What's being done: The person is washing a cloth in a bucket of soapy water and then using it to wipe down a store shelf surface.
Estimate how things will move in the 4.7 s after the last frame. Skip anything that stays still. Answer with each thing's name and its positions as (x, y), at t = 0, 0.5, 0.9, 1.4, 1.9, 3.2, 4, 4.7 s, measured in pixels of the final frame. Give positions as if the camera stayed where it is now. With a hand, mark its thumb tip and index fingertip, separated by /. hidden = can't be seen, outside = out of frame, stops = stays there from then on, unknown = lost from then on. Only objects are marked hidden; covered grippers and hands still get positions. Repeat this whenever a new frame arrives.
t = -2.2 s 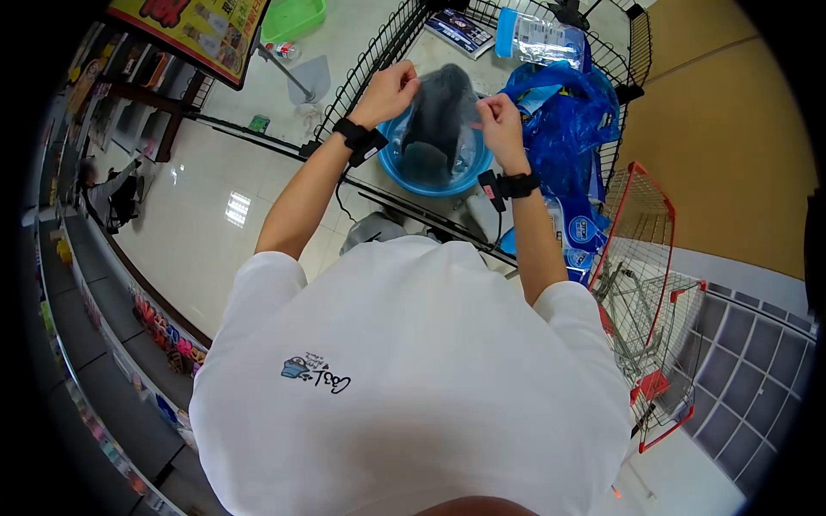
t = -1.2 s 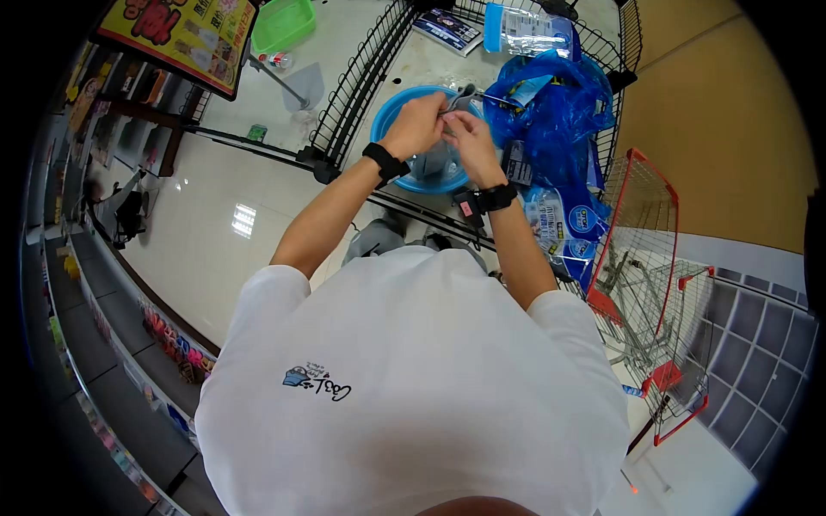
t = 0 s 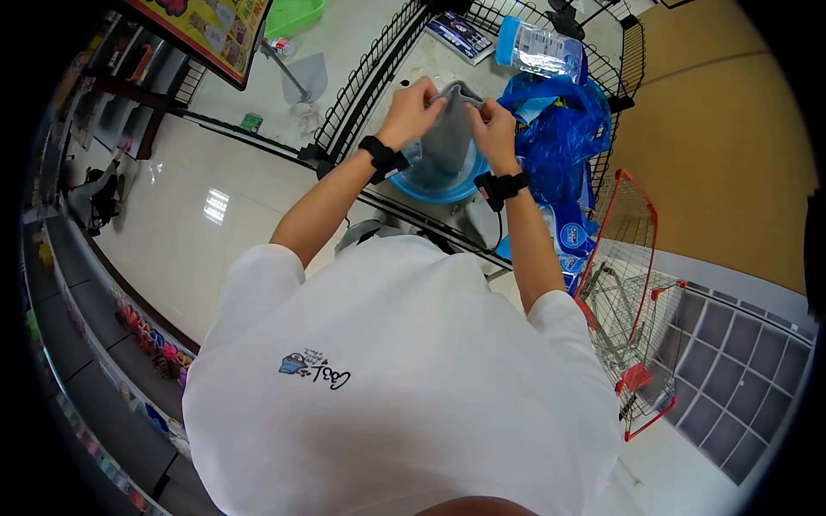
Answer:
gray cleaning cloth: (450, 125) (453, 102) (454, 91) (446, 100) (449, 100) (438, 129) (450, 129) (433, 119)
left hand: (445, 96)/(433, 93) (451, 93)/(441, 91) (458, 107)/(448, 91) (447, 95)/(441, 83) (449, 81)/(448, 68) (411, 115)/(402, 112) (446, 139)/(445, 115) (427, 110)/(440, 99)
right hand: (468, 103)/(476, 110) (458, 99)/(462, 84) (450, 118)/(458, 83) (444, 126)/(461, 91) (430, 133)/(444, 106) (464, 127)/(465, 121) (467, 118)/(464, 105) (431, 144)/(448, 100)

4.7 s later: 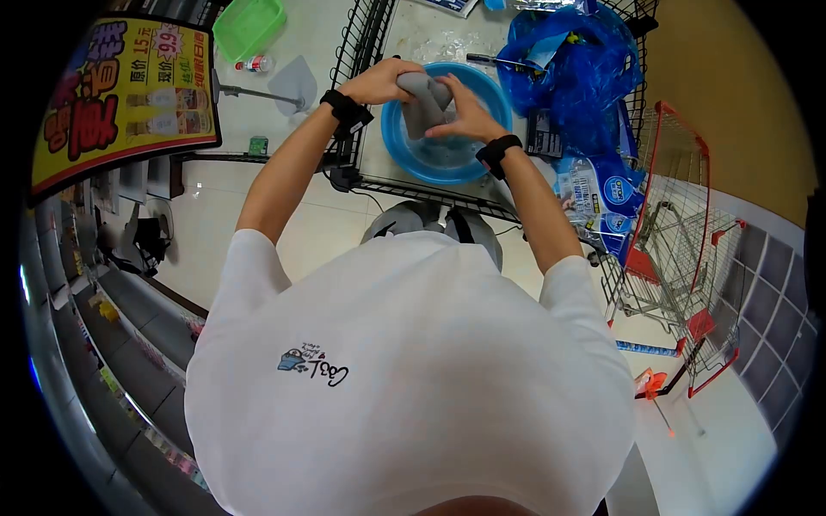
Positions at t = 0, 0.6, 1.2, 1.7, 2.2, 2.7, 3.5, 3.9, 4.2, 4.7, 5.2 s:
gray cleaning cloth: (423, 103) (425, 93) (427, 108) (438, 104) (438, 124) (435, 124) (444, 122) (452, 114) (445, 121) (444, 116) (441, 114)
left hand: (412, 96)/(424, 80) (426, 79)/(419, 67) (429, 90)/(415, 91) (419, 98)/(429, 74) (432, 93)/(429, 87) (435, 100)/(420, 110) (435, 107)/(423, 104) (424, 106)/(449, 90) (431, 102)/(453, 93) (422, 119)/(434, 107) (439, 127)/(442, 116)
right hand: (428, 132)/(436, 75) (407, 121)/(432, 93) (429, 131)/(445, 107) (439, 134)/(450, 110) (431, 152)/(428, 132) (442, 149)/(451, 123) (461, 134)/(461, 117) (446, 135)/(448, 121) (443, 143)/(439, 131) (455, 129)/(453, 108) (456, 108)/(448, 101)

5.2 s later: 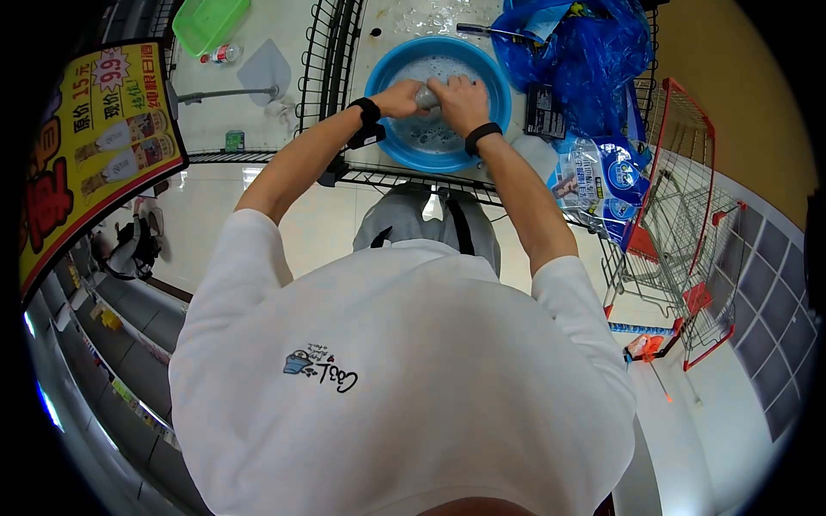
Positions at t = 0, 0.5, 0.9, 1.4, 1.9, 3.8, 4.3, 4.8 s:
gray cleaning cloth: (427, 97) (438, 84) (437, 105) (425, 109) (421, 90) hidden hidden (427, 95)
left hand: (426, 111)/(428, 98) (411, 85)/(427, 56) (413, 83)/(441, 66) (420, 75)/(440, 69) (398, 81)/(414, 74) unknown
right hand: (444, 90)/(434, 83) (434, 96)/(443, 78) (422, 114)/(415, 104) (410, 120)/(403, 111) (418, 103)/(427, 82) unknown

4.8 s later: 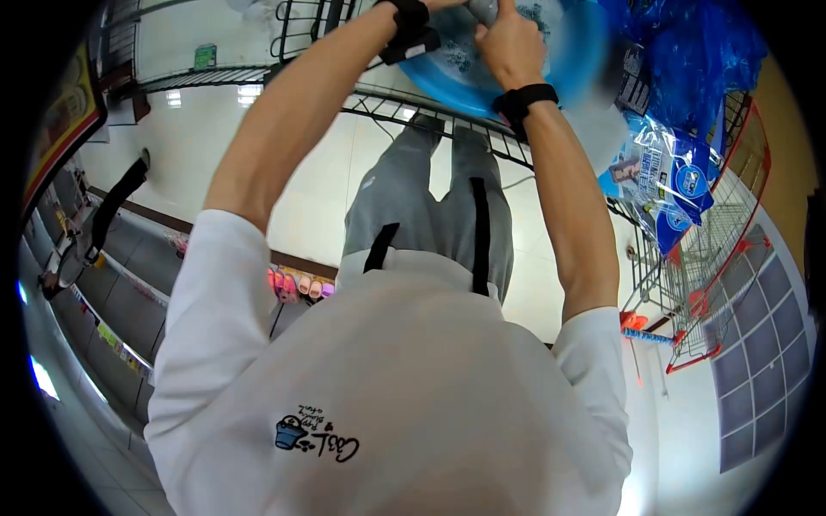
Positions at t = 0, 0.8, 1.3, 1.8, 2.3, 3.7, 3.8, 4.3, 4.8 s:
gray cleaning cloth: (483, 9) (527, 19) (521, 59) (496, 23) outside (582, 18) (591, 24) (621, 63) (633, 71)
left hand: outside outside (564, 22)/(602, 12) outside outside outside outside outside outside
right hand: (477, 28)/outside (521, 64)/(463, 50) (544, 108)/(462, 109) (499, 50)/(470, 43) (444, 6)/outside (501, 18)/outside (513, 20)/(537, 4) (596, 51)/(575, 17) (633, 68)/(603, 18)

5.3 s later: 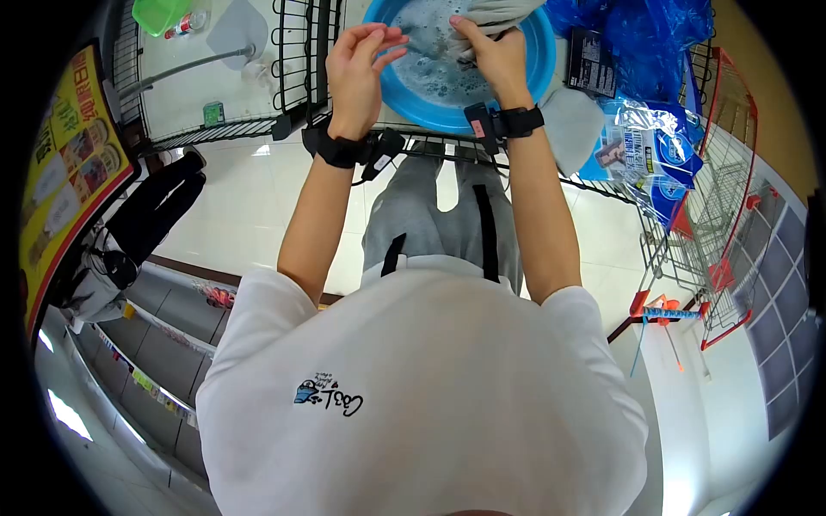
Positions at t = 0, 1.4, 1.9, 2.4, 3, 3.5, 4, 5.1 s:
gray cleaning cloth: (498, 15) outside (501, 10) (493, 18) (215, 281) (217, 330) (219, 348) (171, 348)
left hand: (377, 26)/(386, 23) (295, 80)/(300, 64) (138, 263)/(139, 252) (153, 324)/(153, 314) (291, 419)/(283, 411) (369, 354)/(378, 355) (298, 359)/(302, 359) (178, 357)/(174, 355)
right hand: (455, 18)/(464, 18) (477, 22)/(491, 5) (477, 32)/(475, 32) (451, 43)/(455, 23) (227, 291)/(224, 279) (227, 336)/(219, 327) (225, 353)/(220, 344) (168, 339)/(165, 340)

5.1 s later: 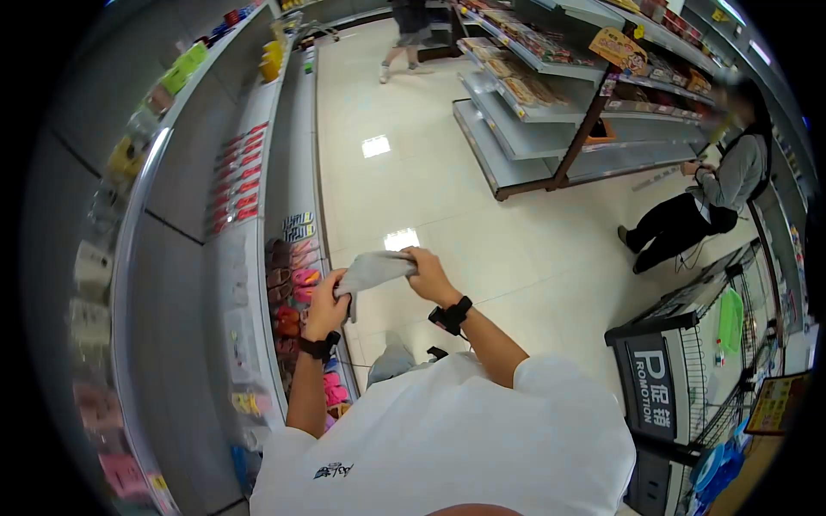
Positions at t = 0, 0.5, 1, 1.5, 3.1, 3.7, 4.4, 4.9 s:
gray cleaning cloth: (376, 270) (374, 169) (390, 86) (416, 32) outside outside outside outside
left hand: (345, 290)/(347, 270) (339, 167)/(338, 160) (357, 79)/(356, 77) (409, 42)/(404, 33) outside outside unknown
right hand: (409, 268)/(400, 251) (400, 168)/(416, 164) (432, 83)/(436, 86) (427, 24)/(424, 23) outside outside unknown

